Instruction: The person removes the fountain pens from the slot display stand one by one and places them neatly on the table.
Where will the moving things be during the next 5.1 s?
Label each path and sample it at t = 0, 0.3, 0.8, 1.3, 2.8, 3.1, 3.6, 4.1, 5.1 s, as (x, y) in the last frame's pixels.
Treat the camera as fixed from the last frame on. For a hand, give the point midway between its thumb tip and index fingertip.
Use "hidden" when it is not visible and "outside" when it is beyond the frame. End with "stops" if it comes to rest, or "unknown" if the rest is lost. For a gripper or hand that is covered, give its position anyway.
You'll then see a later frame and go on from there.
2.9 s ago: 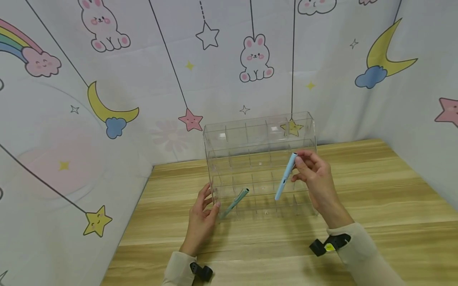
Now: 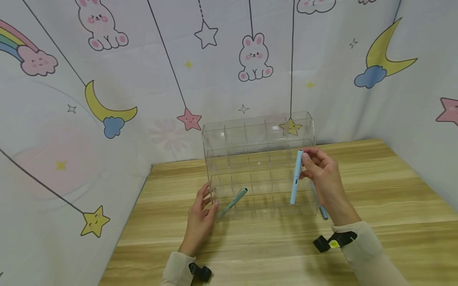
light blue fountain pen: (296, 177) (299, 177) (301, 176) (304, 175) (308, 175) (310, 174) (313, 174) (314, 173) (321, 172)
right hand: (296, 153) (298, 152) (299, 151) (301, 150) (303, 150) (305, 149) (308, 148) (309, 148) (317, 147)

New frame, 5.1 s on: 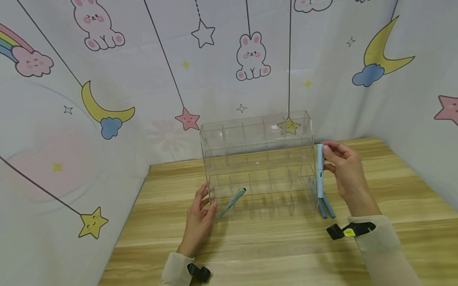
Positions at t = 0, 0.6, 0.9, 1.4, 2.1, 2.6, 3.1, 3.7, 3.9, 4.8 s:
light blue fountain pen: (320, 171) (324, 170) (325, 170) (327, 170) (331, 170) (333, 170) (334, 171) (335, 173) stops
right hand: (315, 146) (319, 145) (320, 145) (321, 145) (325, 145) (325, 146) stops

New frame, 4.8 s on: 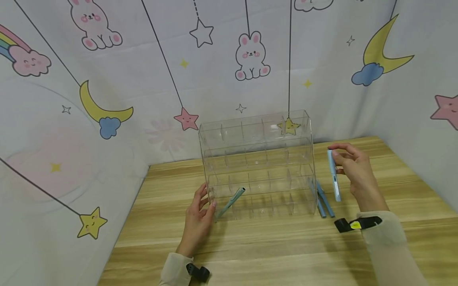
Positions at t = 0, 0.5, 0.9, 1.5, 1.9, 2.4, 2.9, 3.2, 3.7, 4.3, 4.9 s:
light blue fountain pen: (334, 176) (333, 178) (333, 178) (332, 180) (332, 180) (332, 181) (331, 182) (331, 182) (331, 183) stops
right hand: (323, 149) (321, 151) (320, 151) (318, 153) (318, 154) (318, 155) (318, 156) (318, 157) (318, 158) (317, 159) (317, 161)

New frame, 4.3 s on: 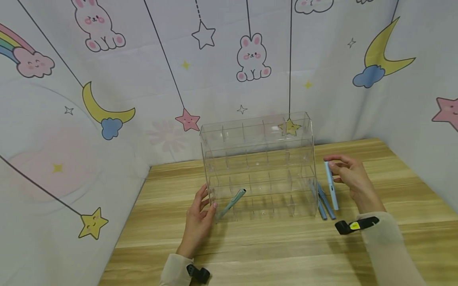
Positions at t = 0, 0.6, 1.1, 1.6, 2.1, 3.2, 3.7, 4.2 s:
light blue fountain pen: (331, 186) (331, 188) (332, 190) (332, 192) (332, 193) stops
right hand: (318, 160) (318, 163) (318, 165) (318, 167) (319, 169) (319, 171) stops

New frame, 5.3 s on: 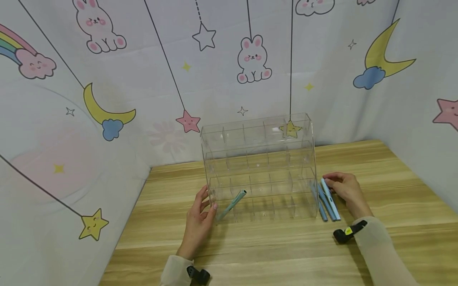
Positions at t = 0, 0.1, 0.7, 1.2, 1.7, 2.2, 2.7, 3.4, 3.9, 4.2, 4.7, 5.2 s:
right hand: (318, 177) (318, 177) (319, 176) (320, 171) (320, 166) (319, 164) (317, 161) (313, 159) (311, 158) (311, 158) (309, 160) (306, 161)

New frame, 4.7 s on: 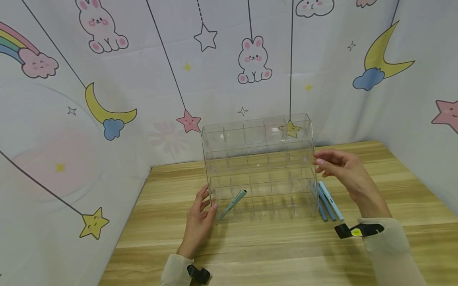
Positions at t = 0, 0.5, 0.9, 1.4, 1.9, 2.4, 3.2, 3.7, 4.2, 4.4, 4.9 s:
right hand: (309, 160) (306, 161) (304, 162) (300, 164) (295, 167) (294, 167) (290, 168) (286, 170) (281, 174) (279, 175) (277, 177)

